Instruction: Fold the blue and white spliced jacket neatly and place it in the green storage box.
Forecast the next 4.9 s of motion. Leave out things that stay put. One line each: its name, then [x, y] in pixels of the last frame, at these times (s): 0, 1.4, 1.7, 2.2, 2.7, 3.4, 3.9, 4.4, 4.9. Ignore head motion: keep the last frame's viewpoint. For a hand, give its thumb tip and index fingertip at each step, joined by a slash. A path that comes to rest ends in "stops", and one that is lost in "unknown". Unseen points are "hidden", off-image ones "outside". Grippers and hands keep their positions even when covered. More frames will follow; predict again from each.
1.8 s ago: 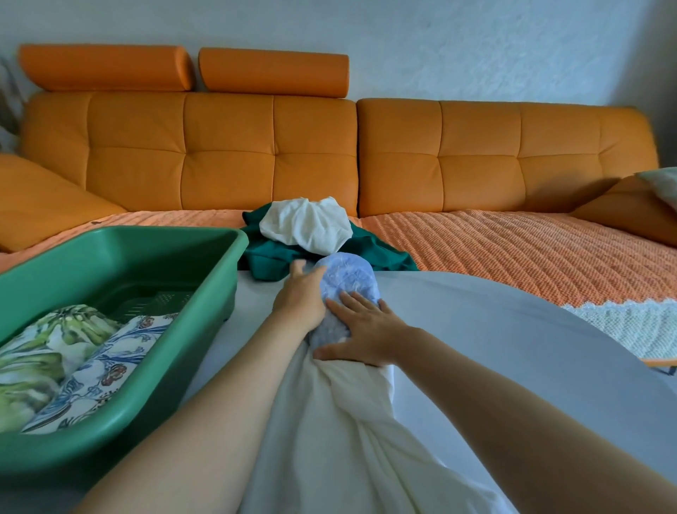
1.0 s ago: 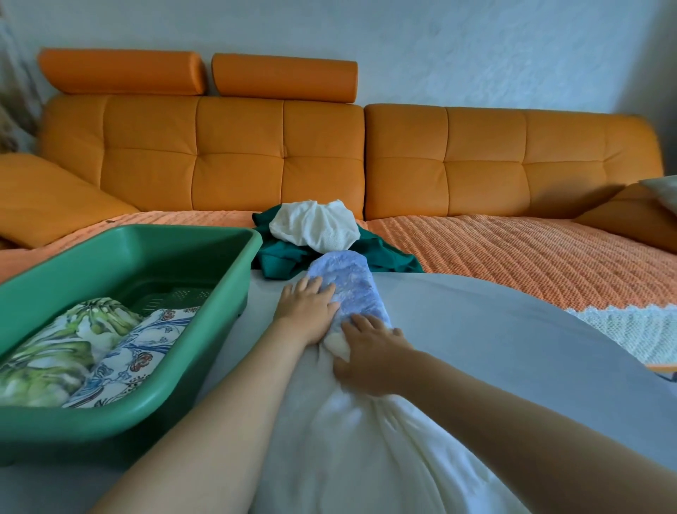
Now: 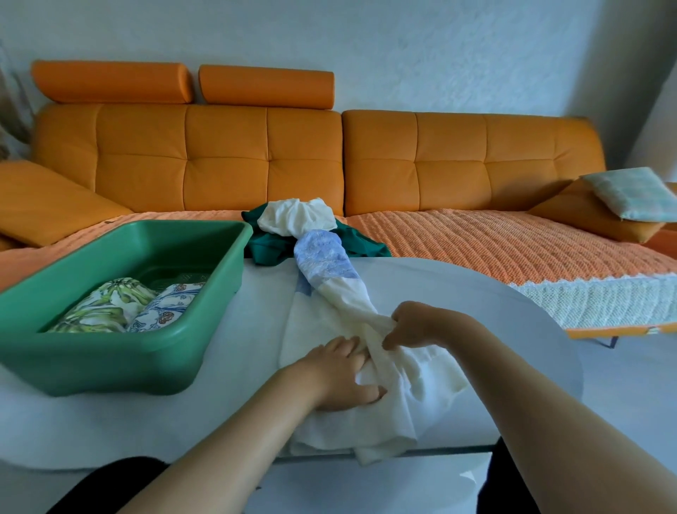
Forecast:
blue and white spliced jacket: [358, 337] [318, 350] [320, 347] [313, 346] [295, 344] [306, 345] [328, 335] [320, 340] [321, 346]
left hand: [383, 387]/[372, 341] [292, 298]/[286, 315] [293, 296]/[291, 303] [281, 285]/[281, 292] [259, 298]/[260, 296] [313, 311]/[300, 290] [312, 322]/[302, 326] [314, 361]/[314, 340] [299, 423]/[309, 394]
right hand: [385, 345]/[397, 336] [324, 316]/[327, 290] [326, 305]/[325, 279] [323, 306]/[326, 277] [318, 323]/[312, 286] [321, 328]/[326, 295] [323, 348]/[316, 308] [304, 379]/[304, 326] [367, 420]/[329, 402]

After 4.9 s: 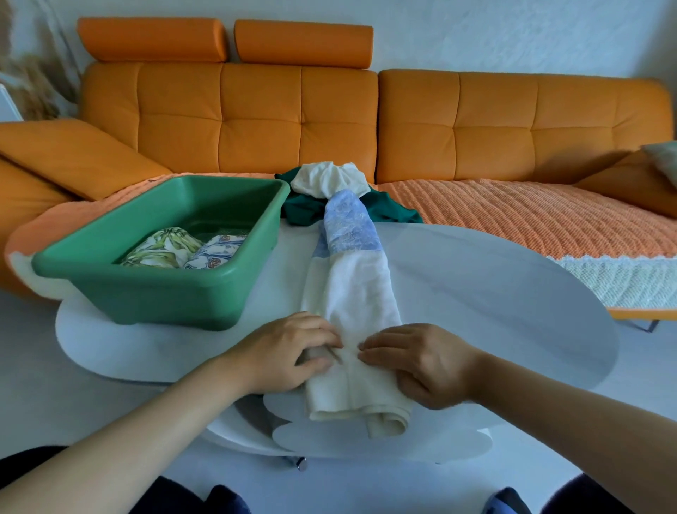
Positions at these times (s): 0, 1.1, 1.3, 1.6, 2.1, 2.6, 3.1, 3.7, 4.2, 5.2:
blue and white spliced jacket: [357, 297] [356, 269] [353, 269] [351, 268] [352, 264] [347, 261] [355, 258] [362, 256] [364, 263] [362, 270]
left hand: [335, 363]/[344, 340] [362, 301]/[365, 291] [350, 309]/[349, 282] [337, 306]/[338, 278] [331, 327]/[316, 326] [332, 318]/[314, 317] [328, 303]/[314, 298] [349, 299]/[345, 297] [330, 252]/[319, 242] [369, 320]/[360, 269]
right hand: [397, 366]/[363, 348] [378, 284]/[360, 270] [362, 310]/[350, 279] [372, 301]/[364, 275] [376, 319]/[396, 319] [376, 313]/[395, 311] [398, 313]/[400, 298] [399, 280]/[403, 285] [397, 251]/[405, 270] [377, 316]/[369, 268]

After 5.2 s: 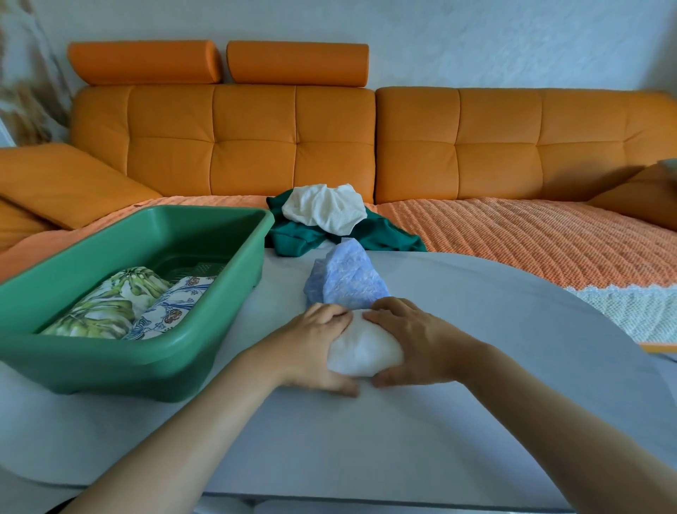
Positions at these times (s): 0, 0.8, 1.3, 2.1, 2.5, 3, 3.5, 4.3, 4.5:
blue and white spliced jacket: [354, 318] [360, 324] [349, 305] [361, 323] [372, 323] [351, 325] [343, 333] [340, 352] [339, 346]
left hand: [362, 385]/[353, 314] [343, 321]/[356, 295] [373, 353]/[362, 296] [338, 294]/[315, 284] [363, 300]/[368, 275] [340, 296]/[346, 283] [328, 306]/[323, 289] [331, 299]/[342, 287] [327, 300]/[339, 286]
right hand: [372, 378]/[364, 313] [377, 316]/[372, 301] [370, 320]/[369, 286] [394, 287]/[396, 283] [379, 280]/[387, 295] [358, 302]/[353, 285] [358, 313]/[346, 281] [337, 303]/[345, 277] [345, 315]/[354, 289]

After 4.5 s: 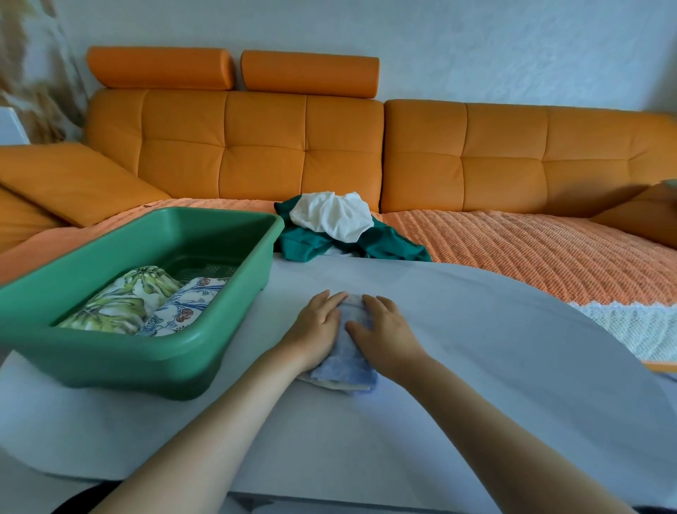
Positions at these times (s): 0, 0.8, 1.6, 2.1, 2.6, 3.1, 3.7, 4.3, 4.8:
blue and white spliced jacket: [345, 352] [329, 335] [207, 207] [169, 219] [189, 253] [198, 261] [206, 272] [197, 270] [179, 263]
left hand: [335, 306]/[346, 292] [311, 311]/[320, 253] [203, 179]/[180, 114] [156, 190]/[134, 146] [156, 226]/[159, 194] [168, 242]/[171, 213] [178, 249]/[185, 246] [185, 255]/[185, 233] [142, 284]/[157, 285]
right hand: [352, 321]/[361, 295] [330, 312]/[341, 275] [214, 184]/[184, 112] [167, 183]/[132, 146] [187, 219]/[181, 211] [201, 223]/[194, 216] [212, 237]/[208, 240] [194, 255]/[200, 255] [160, 277]/[169, 245]

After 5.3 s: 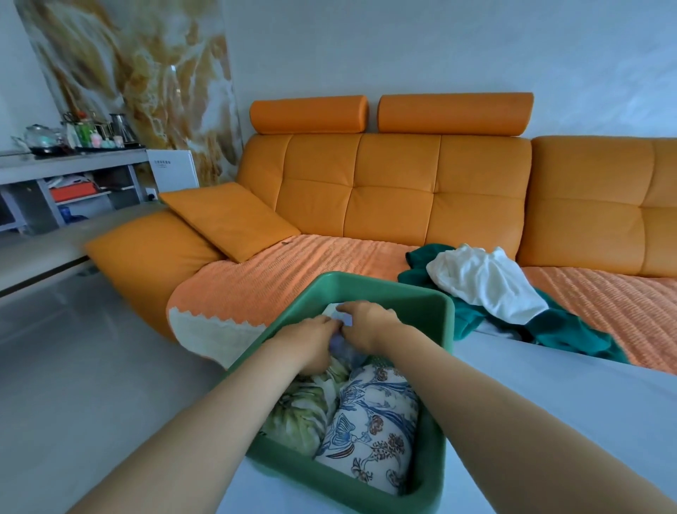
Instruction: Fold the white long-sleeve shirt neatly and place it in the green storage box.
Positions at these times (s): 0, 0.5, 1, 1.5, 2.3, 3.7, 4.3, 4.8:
white long-sleeve shirt: [486, 281] [486, 281] [486, 281] [524, 270] [585, 430] [552, 483] [553, 431] [547, 420]
left hand: [322, 347]/[342, 324] [480, 259]/[490, 252] [483, 312]/[495, 275] [518, 258]/[527, 259] outside [486, 424]/[483, 400] outside/[554, 503] [557, 372]/[556, 406]
right hand: [344, 323]/[337, 311] [504, 294]/[493, 273] [518, 298]/[506, 290] [584, 254]/[568, 260] outside [623, 500]/[620, 469] outside/[666, 470] [651, 449]/[665, 375]

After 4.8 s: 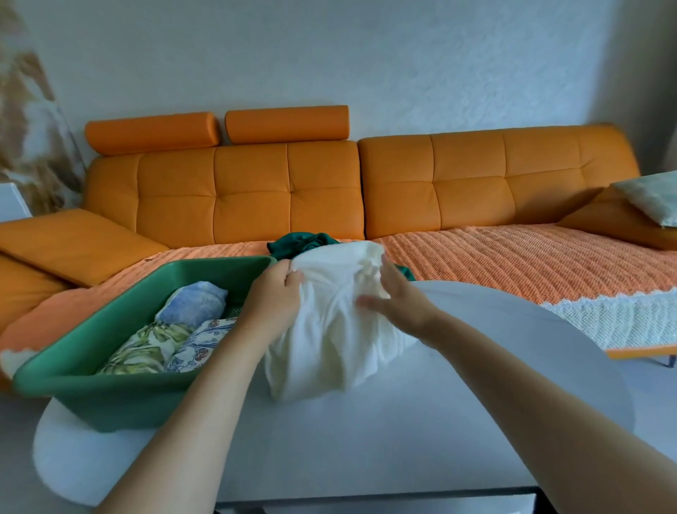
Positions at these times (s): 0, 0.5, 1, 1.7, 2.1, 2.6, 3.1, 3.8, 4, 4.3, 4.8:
white long-sleeve shirt: [333, 318] [337, 346] [350, 333] [355, 337] [353, 355] [341, 335] [320, 337] [338, 341] [354, 318] [378, 351] [364, 337]
left hand: [295, 267]/[296, 288] [323, 334]/[343, 328] [327, 264]/[331, 273] [301, 274]/[300, 278] [349, 322]/[377, 288] [332, 260]/[331, 259] [283, 256]/[261, 222] [292, 288]/[318, 282] [270, 271]/[293, 260] [326, 300]/[338, 280] [324, 286]/[349, 276]
right hand: [356, 299]/[373, 261] [338, 341]/[358, 336] [359, 254]/[358, 270] [381, 280]/[390, 281] [377, 329]/[395, 311] [370, 296]/[384, 245] [348, 300]/[348, 264] [375, 290]/[379, 298] [419, 251]/[413, 258] [420, 309]/[409, 291] [377, 294]/[383, 311]

